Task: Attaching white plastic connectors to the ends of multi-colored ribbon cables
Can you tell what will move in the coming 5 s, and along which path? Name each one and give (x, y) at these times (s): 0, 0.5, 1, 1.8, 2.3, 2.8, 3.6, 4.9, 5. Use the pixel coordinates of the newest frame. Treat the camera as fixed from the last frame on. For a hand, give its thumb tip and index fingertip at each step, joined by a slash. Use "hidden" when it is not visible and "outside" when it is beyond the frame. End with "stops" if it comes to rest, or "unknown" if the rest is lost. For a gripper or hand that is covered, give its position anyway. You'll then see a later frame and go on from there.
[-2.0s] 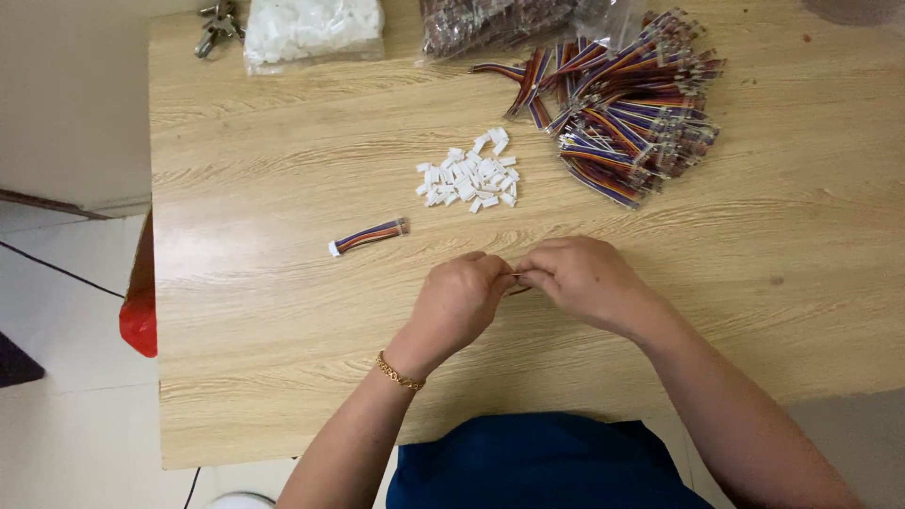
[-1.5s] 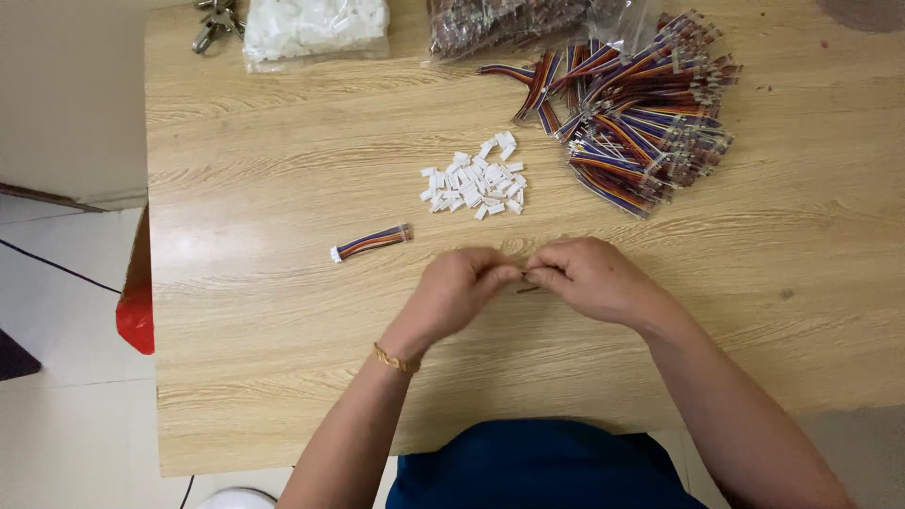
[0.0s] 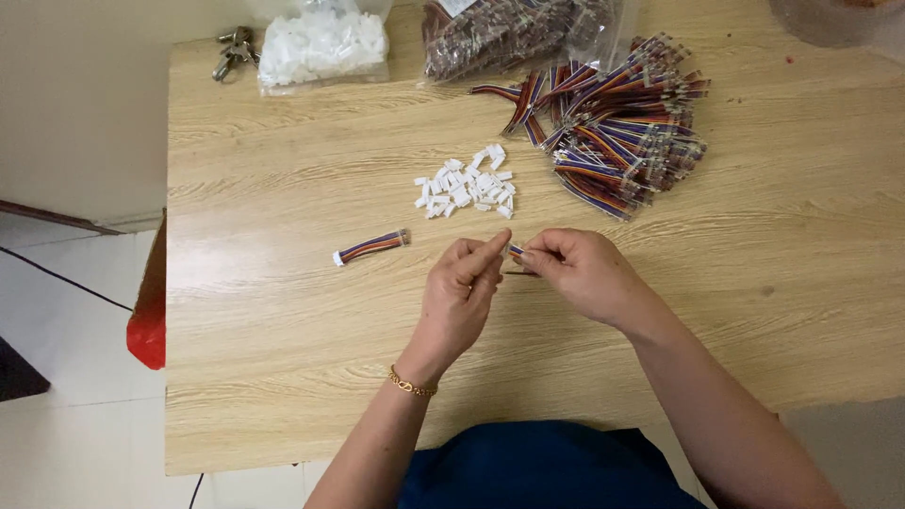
white plastic connector: hidden (490, 249) (493, 264) (501, 267) stops
left hand: (495, 261)/(507, 232) (485, 256)/(483, 239) (487, 264)/(496, 245) (490, 265)/(503, 248) (489, 267)/(501, 248) (492, 268)/(505, 253) (494, 271)/(505, 256) stops
right hand: (526, 256)/(522, 264) (530, 252)/(531, 264) (525, 268)/(534, 283) (527, 273)/(531, 283) (524, 269)/(526, 283) (527, 270)/(535, 281) (528, 267)/(537, 277) (529, 269)/(532, 280) (526, 272)/(531, 283)

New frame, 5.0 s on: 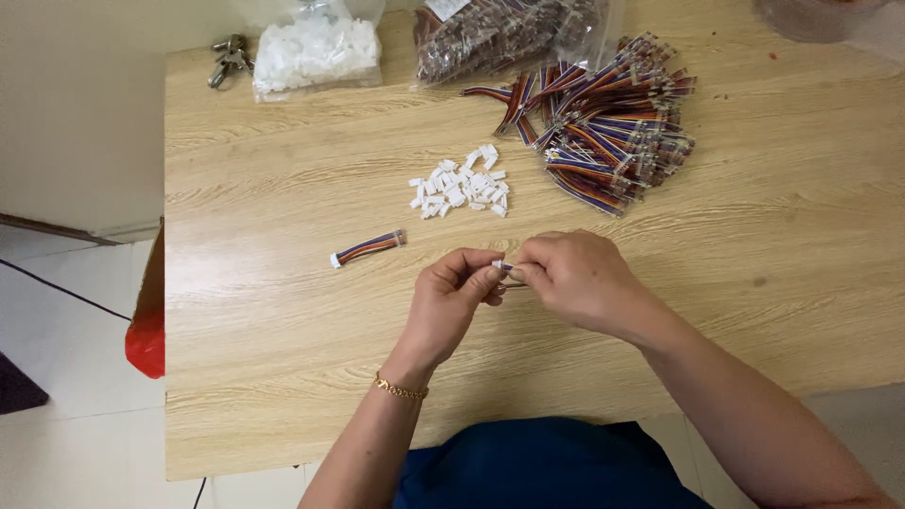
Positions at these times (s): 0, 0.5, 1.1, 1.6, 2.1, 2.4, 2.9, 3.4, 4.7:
multi-colored ribbon cable: (518, 273) (516, 274) (515, 279) (513, 271) (514, 272) (516, 275) (510, 266) (510, 250) (498, 256)
white plastic connector: (499, 264) (496, 267) (495, 272) (494, 265) (496, 265) (500, 270) (492, 260) (477, 245) (479, 252)
left hand: (496, 270)/(500, 258) (493, 272)/(497, 259) (495, 276)/(498, 264) (493, 269)/(495, 258) (496, 270)/(498, 259) (503, 274)/(505, 264) (490, 261)/(494, 253) (469, 256)/(479, 262) (475, 252)/(482, 248)
right hand: (522, 268)/(527, 279) (521, 266)/(522, 282) (522, 276)/(529, 286) (517, 270)/(527, 282) (519, 268)/(527, 280) (526, 267)/(529, 284) (518, 259)/(518, 277) (525, 253)/(524, 261) (503, 272)/(511, 275)

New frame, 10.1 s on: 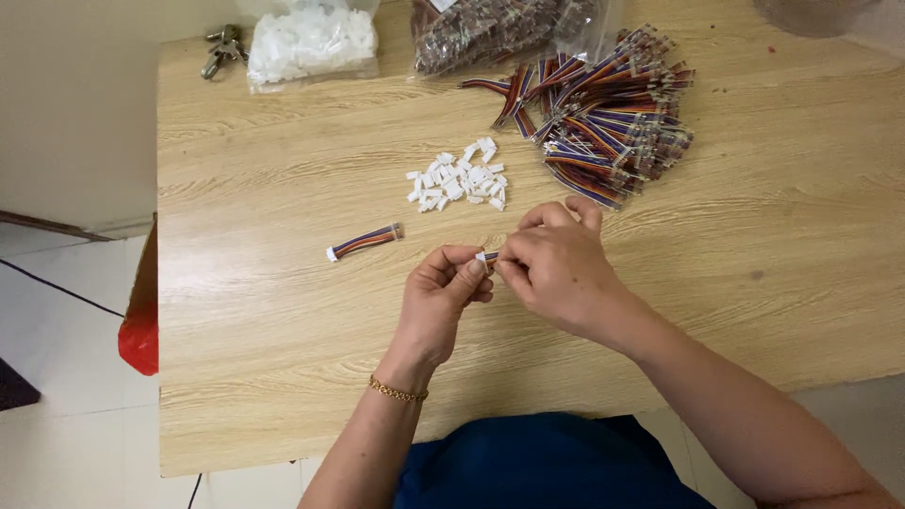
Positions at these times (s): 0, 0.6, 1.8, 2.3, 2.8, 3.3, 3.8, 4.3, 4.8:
multi-colored ribbon cable: (493, 257) (492, 258) (382, 247) stops
white plastic connector: (481, 257) (481, 258) (345, 260) (347, 269) stops
multi-colored ribbon cable: hidden hidden hidden (577, 184) (539, 254) (404, 232) (482, 261) (495, 263) (512, 254)
left hand: (478, 262)/(480, 253) (478, 262)/(480, 253) (342, 261)/(328, 249) (452, 242)/(446, 210) (534, 270)/(540, 273) (401, 234)/(412, 244) (482, 270)/(486, 279) (491, 274)/(495, 281) (475, 275)/(482, 281)
right hand: (502, 267)/(512, 270) (502, 269)/(509, 274) (613, 167)/(631, 159) (611, 198)/(615, 199) (556, 232)/(559, 238) (489, 269)/(485, 258) (497, 243)/(497, 230) (509, 245)/(507, 234) (549, 232)/(550, 221)

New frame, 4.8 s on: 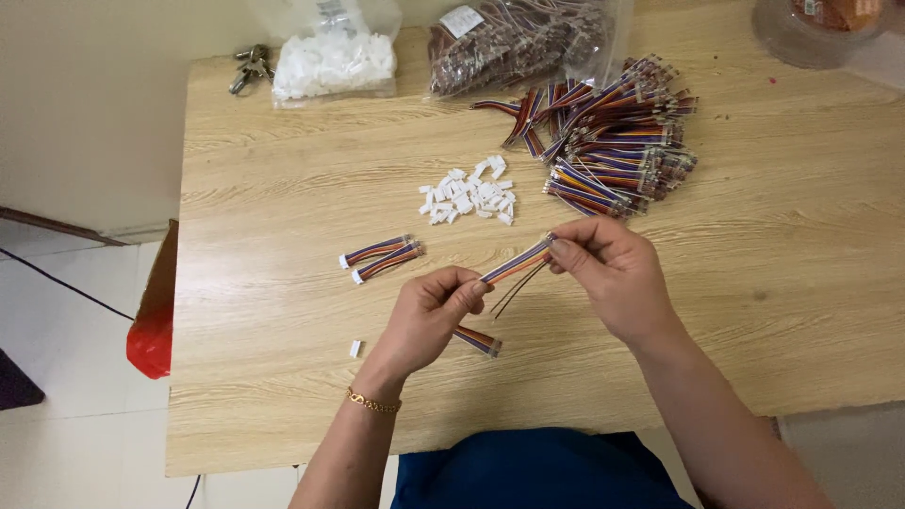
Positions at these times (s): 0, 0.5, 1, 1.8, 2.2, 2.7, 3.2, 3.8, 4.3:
white plastic connector: (356, 349) (356, 349) (356, 349) hidden hidden (492, 295) stops
multi-colored ribbon cable: (516, 266) (516, 283) (508, 304) (514, 330) (511, 308) (519, 297) (515, 302) stops
left hand: (481, 285)/(487, 291) (509, 289)/(506, 288) (500, 311)/(499, 312) (361, 350)/(346, 339) (389, 307)/(389, 299) (484, 294)/(488, 286) stops
right hand: (552, 245)/(553, 235) (520, 278)/(523, 277) (520, 301)/(528, 303) (514, 328)/(512, 335) (512, 309)/(511, 318) (522, 292)/(520, 304) (518, 297)/(525, 311) stops

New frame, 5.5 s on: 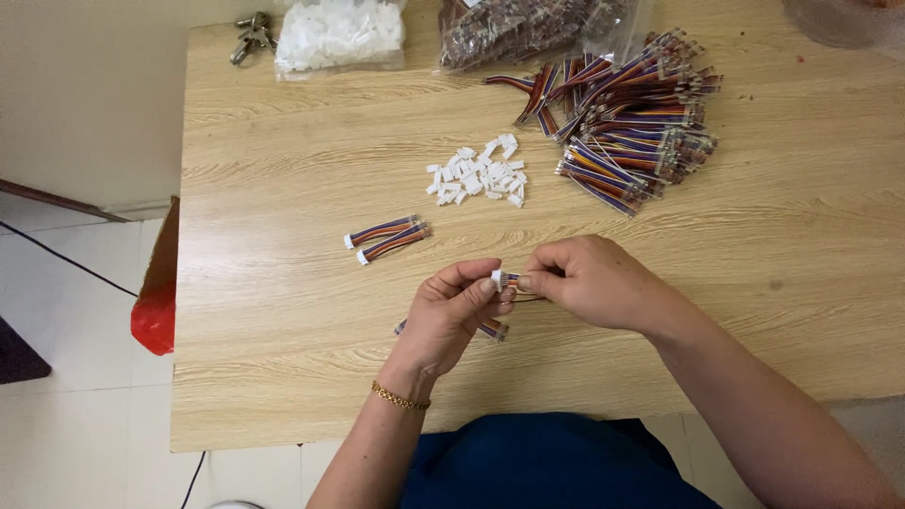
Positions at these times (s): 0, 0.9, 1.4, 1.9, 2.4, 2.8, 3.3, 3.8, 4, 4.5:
white plastic connector: (498, 280) (497, 280) (501, 281) (503, 281) (503, 276) (502, 274) (499, 276) (499, 278) (494, 279) (481, 254)
multi-colored ribbon cable: (522, 284) (520, 284) (523, 284) (523, 284) (522, 281) (520, 280) (516, 283) (514, 284) (509, 284) (519, 256)
left hand: (492, 284)/(497, 265) (492, 281)/(498, 264) (494, 284)/(498, 267) (498, 286)/(502, 267) (500, 278)/(503, 262) (502, 278)/(502, 263) (498, 280)/(502, 269) (501, 282)/(504, 272) (496, 282)/(499, 271) (477, 254)/(482, 242)
right hand: (526, 281)/(536, 293) (524, 282)/(537, 292) (528, 279)/(541, 292) (532, 279)/(542, 294) (531, 276)/(544, 288) (529, 274)/(542, 284) (526, 276)/(539, 288) (525, 276)/(533, 288) (520, 278)/(523, 294) (518, 259)/(520, 258)

